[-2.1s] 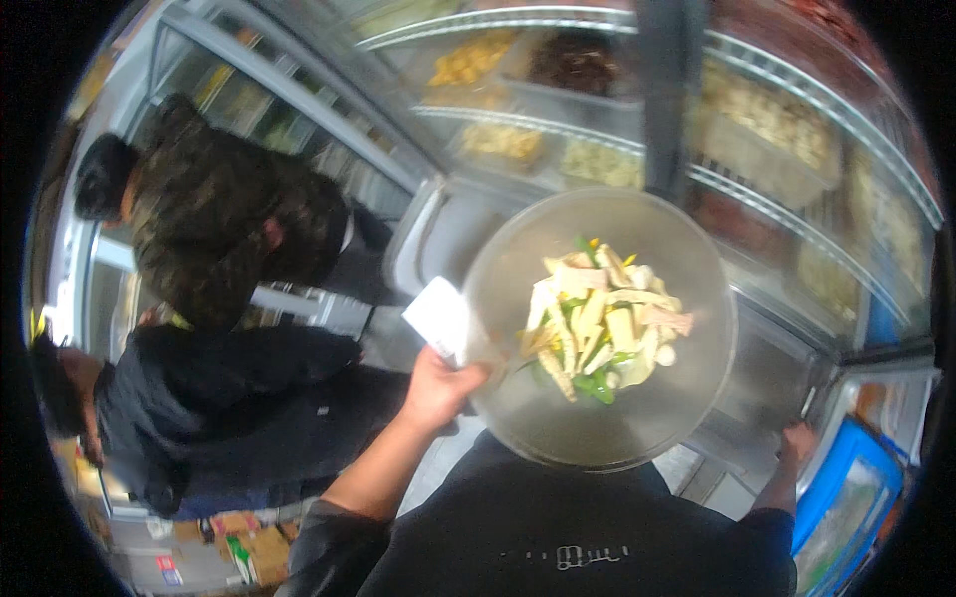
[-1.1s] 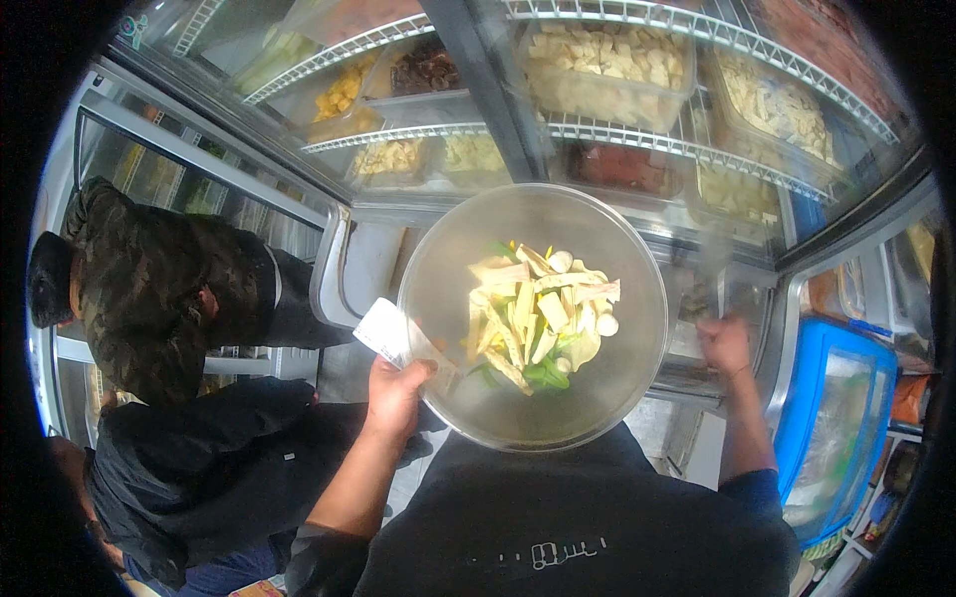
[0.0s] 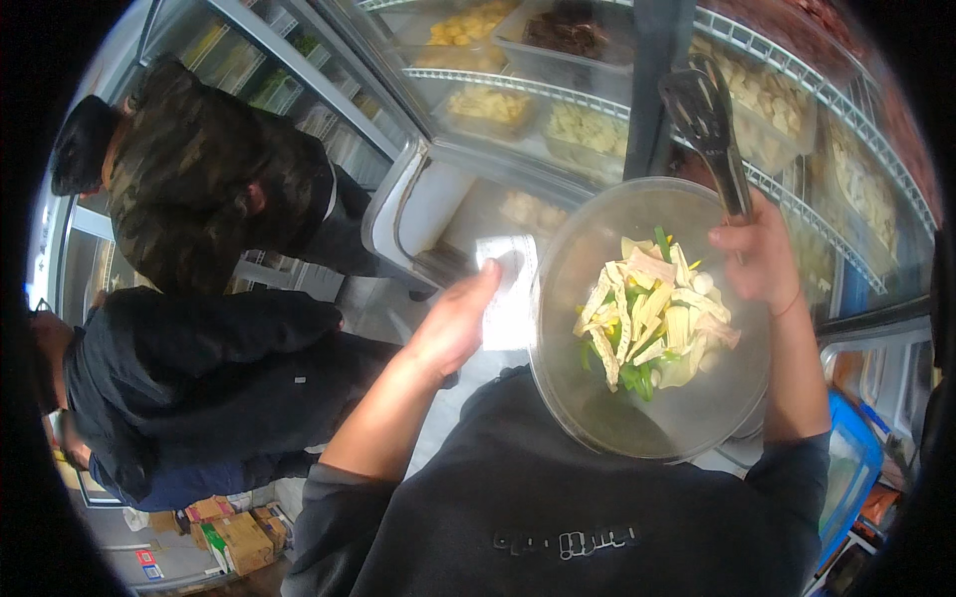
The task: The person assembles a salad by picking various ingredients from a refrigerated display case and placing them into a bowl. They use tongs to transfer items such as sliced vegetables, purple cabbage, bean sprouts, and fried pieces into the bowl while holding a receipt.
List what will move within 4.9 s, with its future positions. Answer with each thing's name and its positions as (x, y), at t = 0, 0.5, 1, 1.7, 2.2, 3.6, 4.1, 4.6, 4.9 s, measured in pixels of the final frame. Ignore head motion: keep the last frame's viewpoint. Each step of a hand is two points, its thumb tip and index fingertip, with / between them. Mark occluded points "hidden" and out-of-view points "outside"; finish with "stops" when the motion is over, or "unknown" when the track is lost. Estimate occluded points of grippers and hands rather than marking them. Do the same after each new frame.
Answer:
white paper receipt: (508, 291) (507, 285) (509, 302) (508, 293) (516, 281) (506, 269) (505, 274) (506, 278) (510, 281)
left hand: (488, 264)/(511, 274) (517, 360)/(538, 307) (515, 339)/(536, 309) (518, 320)/(536, 297) (541, 329)/(557, 309) (526, 303)/(534, 270) (536, 325)/(511, 254) (528, 314)/(514, 255) (526, 304)/(521, 254)
right hand: (725, 250)/(713, 220) (731, 252)/(717, 236) (734, 254)/(717, 240) (729, 260)/(717, 245) (733, 266)/(717, 256) (725, 261)/(711, 250) (726, 266)/(713, 254) stops

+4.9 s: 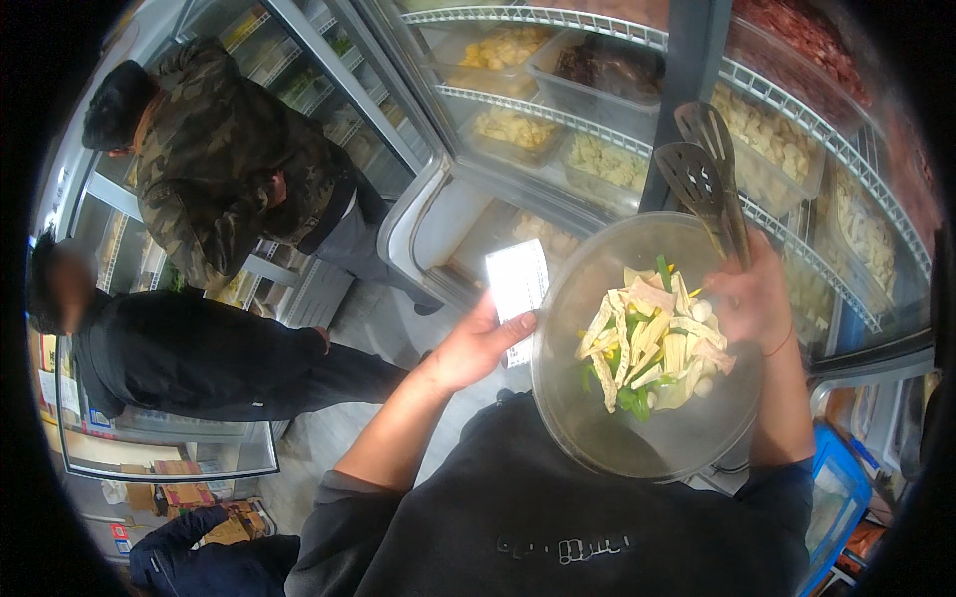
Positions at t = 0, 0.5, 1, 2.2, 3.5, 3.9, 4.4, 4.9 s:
slotted metal tongs: (711, 187) (709, 186) (707, 186) (706, 185) (703, 185) (702, 185) (703, 188) (677, 193)
left hand: (532, 319)/(531, 272) (536, 322)/(540, 282) (536, 320)/(536, 277) (543, 335)/(536, 279) (547, 334)/(540, 282) (545, 331)/(541, 284) (549, 337)/(556, 317) (568, 338)/(550, 288)
right hand: (724, 298)/(715, 285) (722, 296)/(711, 284) (721, 296)/(711, 282) (724, 294)/(711, 284) (723, 293)/(708, 281) (720, 292)/(709, 280) (724, 294)/(713, 280) (700, 265)/(695, 239)

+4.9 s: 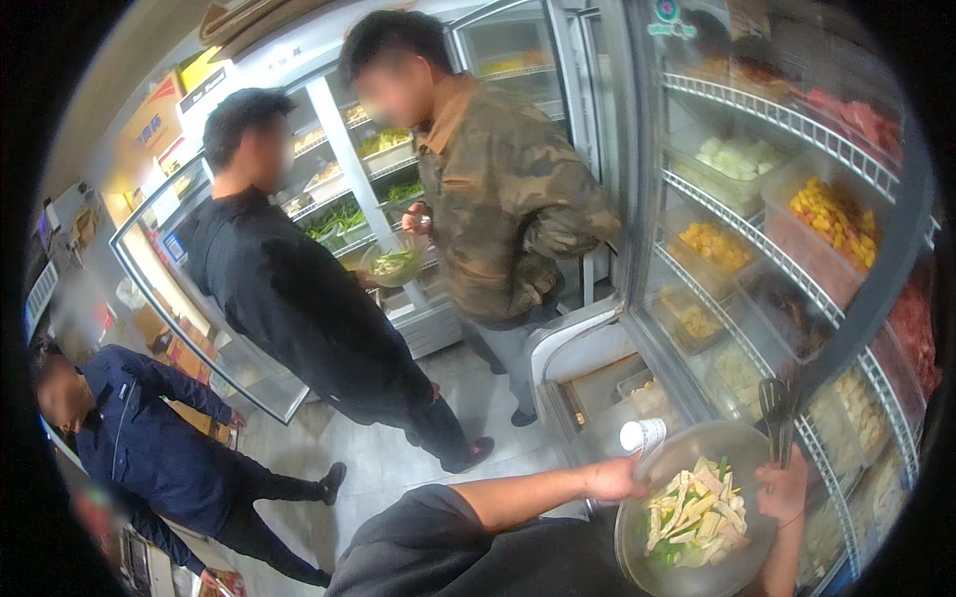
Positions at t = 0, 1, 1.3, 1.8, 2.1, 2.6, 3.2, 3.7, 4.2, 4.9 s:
translucent plastic bowl of vegetables: (696, 513) (588, 445) (589, 446) (582, 446) stops
white paper receipt: (642, 439) (506, 435) (507, 436) (483, 441) (486, 440) (490, 443) stops
slotted metal tongs: (778, 422) (706, 490) (676, 537) (674, 531) (676, 545) (681, 544) stops
left hand: (648, 493)/(654, 451) (538, 461)/(533, 437) (541, 460)/(534, 438) (520, 470)/(522, 453) (519, 471)/(517, 439) (525, 468)/(523, 449) (525, 470)/(524, 453) stops
right hand: (764, 484)/(772, 462) (668, 543)/(675, 536) (653, 562)/(661, 554) (647, 573)/(652, 569) (644, 588)/(646, 581) (651, 583)/(655, 578) stops

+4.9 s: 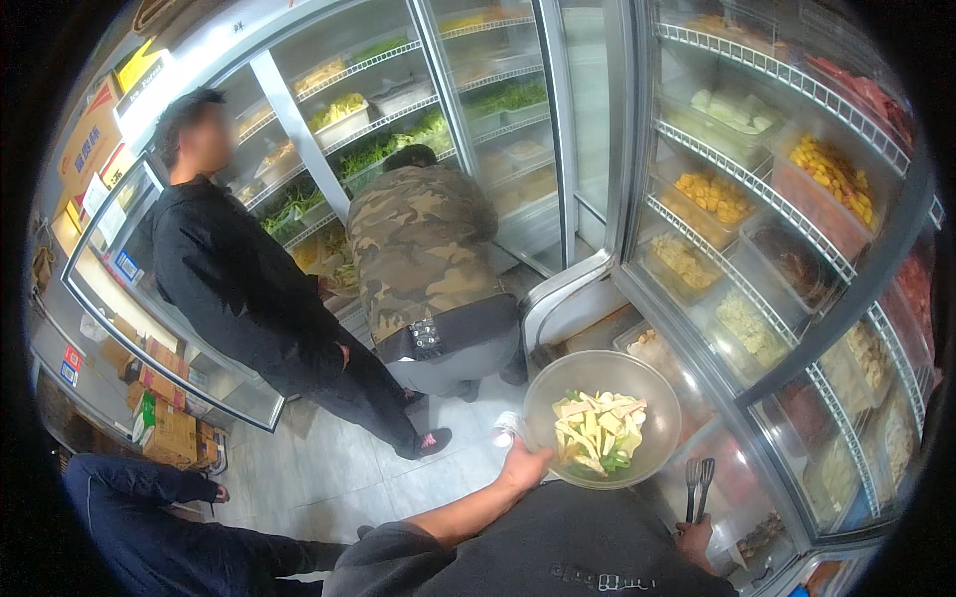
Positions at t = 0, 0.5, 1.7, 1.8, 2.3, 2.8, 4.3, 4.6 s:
translucent plastic bowl of vegetables: (600, 419) (602, 418) (606, 418) (606, 417) (602, 419) (619, 417) (631, 423) (630, 423)
white paper receipt: (506, 430) (508, 428) (511, 426) (512, 427) (502, 425) (509, 408) stops
slotted metal tongs: (698, 490) (700, 488) (699, 490) (700, 489) (694, 495) (699, 506) (693, 531) (694, 530)
left hand: (549, 449)/(546, 433) (552, 447)/(544, 425) (554, 447)/(549, 427) (554, 446)/(548, 426) (544, 450)/(536, 419) (546, 443)/(541, 403) stops

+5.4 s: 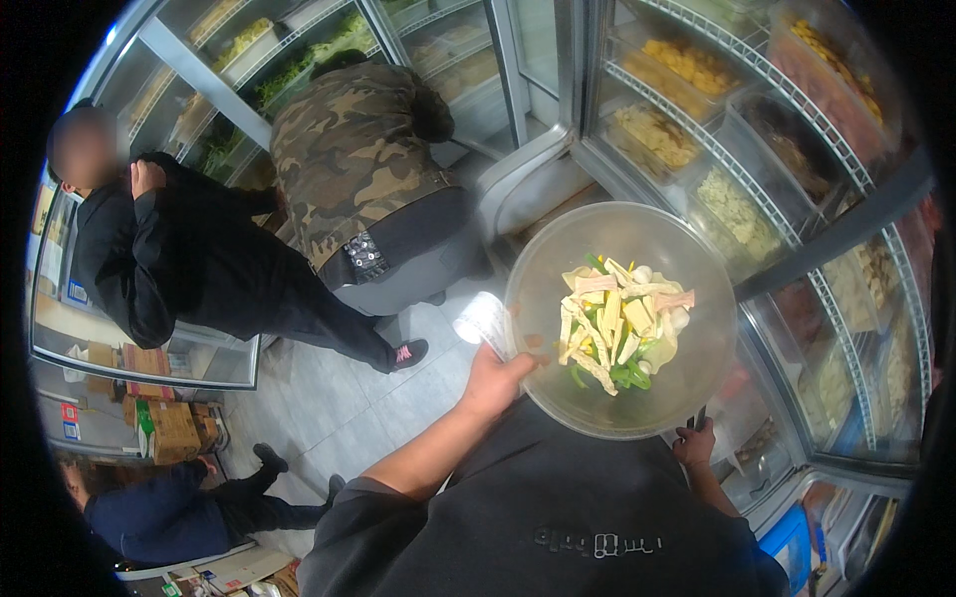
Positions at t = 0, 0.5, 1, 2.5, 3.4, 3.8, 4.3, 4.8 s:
translucent plastic bowl of vegetables: (621, 321) (621, 324) (623, 328) (626, 324) (627, 325) (604, 337) (533, 333) (507, 289)
white paper receipt: (482, 321) (483, 325) (482, 326) (500, 337) (522, 366) (506, 399) (430, 401) (402, 366)
slotted metal tongs: (698, 418) (698, 420) (697, 422) (698, 395) (702, 348) (706, 349) (657, 263) (600, 224)
left hand: (534, 362)/(520, 311) (535, 366)/(520, 314) (531, 367)/(518, 315) (553, 358)/(550, 339) (580, 372)/(566, 351) (555, 398)/(538, 373) (480, 410)/(453, 377) (459, 364)/(441, 342)
right hand: (679, 444)/(678, 434) (679, 446)/(679, 435) (679, 449)/(678, 440) (683, 436)/(694, 429) (695, 392)/(692, 385) (701, 399)/(706, 389) (650, 341)/(648, 324) (628, 285)/(615, 280)

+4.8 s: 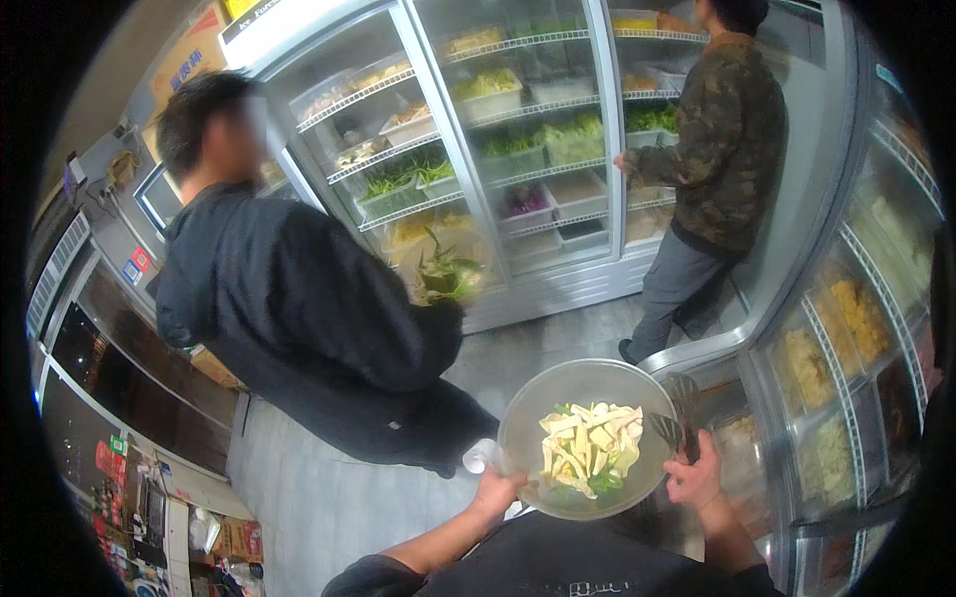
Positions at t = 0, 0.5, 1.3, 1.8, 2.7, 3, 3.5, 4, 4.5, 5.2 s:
translucent plastic bowl of vegetables: (589, 439) (607, 368) (468, 303) (442, 294) (497, 269) (535, 271) (554, 271) (553, 266) stops
white paper receipt: (481, 457) (513, 367) (416, 340) (385, 316) (441, 276) (479, 281) (504, 281) (508, 276) (503, 279) (500, 272)
slotted metal tongs: (680, 422) (646, 250) (447, 129) (476, 173) (564, 224) (567, 219) (579, 219) (571, 219) (567, 225) (570, 234)
glass fridge door: (535, 142) (535, 142) (523, 116) (533, 148) (693, 267) stops
bunch of purple cabbage pieces: hidden hidden hidden hidden hidden hidden hidden hidden (552, 224) (549, 245)
left hand: (525, 477)/(519, 453) (549, 389)/(545, 375) (451, 336)/(439, 331) (409, 317)/(403, 314) (454, 283)/(451, 278) (499, 285)/(489, 283) (524, 284)/(516, 283) (524, 277)/(516, 276) (520, 282)/(517, 279) (516, 273)/(514, 275)
right hand: (676, 475)/(669, 470) (646, 321)/(637, 309) (472, 160)/(468, 146) (479, 192)/(478, 174) (577, 246)/(574, 245) (584, 229)/(583, 225) (588, 228)/(584, 226) (595, 222)/(588, 225) (589, 230)/(585, 231) (594, 234)/(589, 235)

